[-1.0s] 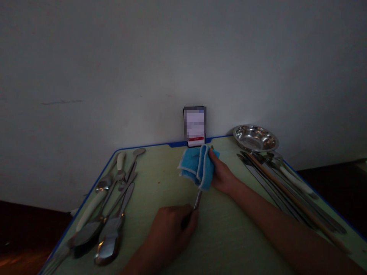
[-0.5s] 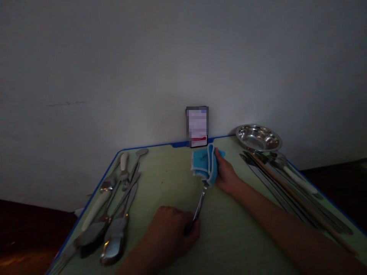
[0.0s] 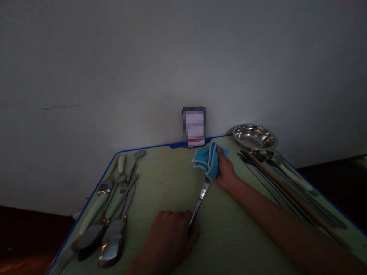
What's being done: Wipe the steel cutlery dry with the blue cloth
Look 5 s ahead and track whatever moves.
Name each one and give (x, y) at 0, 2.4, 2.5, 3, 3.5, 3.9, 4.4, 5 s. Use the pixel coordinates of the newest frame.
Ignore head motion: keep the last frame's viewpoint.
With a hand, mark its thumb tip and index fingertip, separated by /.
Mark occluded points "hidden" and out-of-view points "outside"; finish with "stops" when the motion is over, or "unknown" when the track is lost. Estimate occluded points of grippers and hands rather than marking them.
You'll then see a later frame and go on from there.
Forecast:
blue cloth: (208, 160) hidden (188, 174) (208, 155) (217, 154) (212, 157) (196, 173) (206, 216)
steel table knife: (204, 191) (197, 172) (209, 153) (199, 177) (210, 183) (209, 185) (197, 197) (178, 190)
left hand: (195, 219)/(192, 229) (188, 200)/(190, 209) (187, 200)/(188, 210) (190, 198)/(190, 210) (204, 235)/(210, 222) (213, 240)/(198, 207) (194, 205)/(173, 208) (172, 186)/(171, 204)

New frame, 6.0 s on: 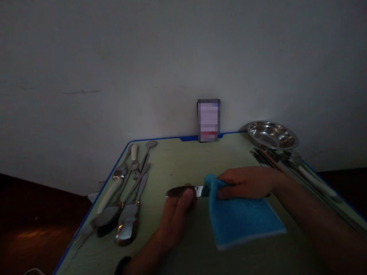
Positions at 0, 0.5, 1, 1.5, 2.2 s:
blue cloth: (240, 216) (234, 205) (212, 154) (203, 158) (209, 155)
steel table knife: (198, 191) (200, 176) (209, 185) (203, 186) (201, 182)
left hand: (191, 188)/(193, 207) (187, 182)/(187, 206) (211, 203)/(214, 206) (201, 190)/(204, 197) (201, 189)/(204, 197)
right hand: (219, 198)/(226, 204) (213, 183)/(216, 190) (221, 144)/(217, 142) (216, 150)/(212, 152) (217, 145)/(215, 141)

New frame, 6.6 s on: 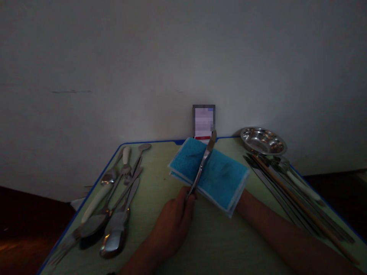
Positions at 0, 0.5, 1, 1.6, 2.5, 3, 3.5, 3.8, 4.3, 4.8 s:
blue cloth: (197, 175) (197, 174) (209, 159) (187, 184) (221, 160) (199, 169) (219, 155) (213, 155) (218, 156) (204, 165)
steel table knife: (201, 169) (211, 151) (201, 188) (204, 152) (205, 187) (194, 194) (210, 184) (206, 185) (213, 187) (204, 194)
left hand: (193, 197)/(198, 201) (197, 199)/(195, 217) (199, 200)/(197, 220) (190, 206)/(187, 214) (204, 207)/(198, 223) (199, 200)/(192, 219) (205, 209)/(198, 229) (203, 205)/(196, 225) (211, 235)/(209, 226) (205, 214)/(184, 206)

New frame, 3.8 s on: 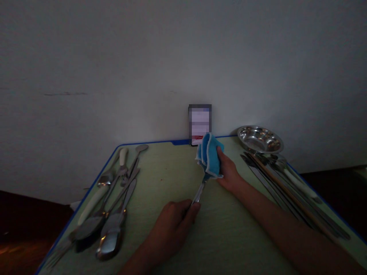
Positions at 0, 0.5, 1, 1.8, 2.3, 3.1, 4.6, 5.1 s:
blue cloth: (210, 155) (215, 155) (201, 165) (211, 214) (245, 201) (258, 195) (239, 215) (240, 213)
steel table knife: (202, 185) (210, 187) (201, 194) (178, 183) (186, 181) (197, 178) (198, 197) (198, 197)
left hand: (199, 205)/(192, 225) (206, 235)/(205, 226) (202, 214)/(180, 206) (176, 182)/(177, 193) (156, 181)/(155, 198) (159, 179)/(160, 194) (190, 202)/(188, 217) (188, 201)/(187, 215)
right hand: (216, 148)/(207, 150) (219, 149)/(214, 149) (207, 155)/(199, 158) (191, 192)/(198, 203) (218, 183)/(222, 192) (234, 179)/(232, 183) (212, 199)/(220, 202) (214, 196)/(221, 200)

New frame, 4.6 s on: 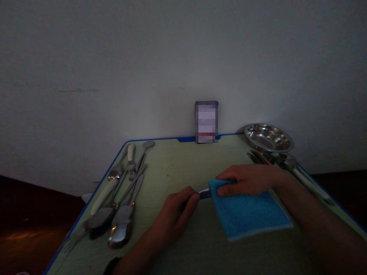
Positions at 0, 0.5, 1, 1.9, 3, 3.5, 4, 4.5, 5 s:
blue cloth: (247, 212) (249, 210) (249, 214) (251, 216) (255, 219) (253, 220) (247, 217) (261, 208) (266, 211)
steel table knife: (205, 193) (205, 193) (205, 195) (205, 198) (204, 194) (205, 194) (204, 192) (206, 185) (207, 186)
left hand: (197, 197)/(195, 212) (195, 197)/(194, 210) (192, 198)/(191, 212) (194, 199)/(190, 216) (191, 193)/(188, 210) (191, 193)/(189, 210) (198, 194)/(197, 209) (180, 186)/(182, 202) (182, 187)/(184, 202)
right hand: (220, 195)/(227, 198) (222, 192)/(228, 197) (222, 196)/(228, 199) (222, 201)/(228, 203) (223, 201)/(227, 203) (225, 202)/(225, 202) (219, 200)/(224, 200) (234, 190)/(234, 194) (235, 194)/(237, 195)

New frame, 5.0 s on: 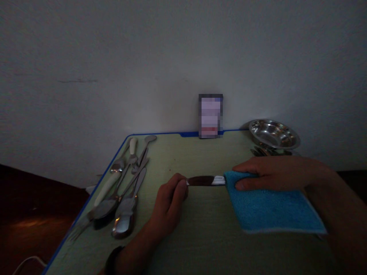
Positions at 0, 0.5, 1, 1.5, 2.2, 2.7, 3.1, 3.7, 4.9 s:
blue cloth: (271, 208) (270, 209) (266, 209) (266, 209) (263, 210) (264, 210) (263, 210) stops

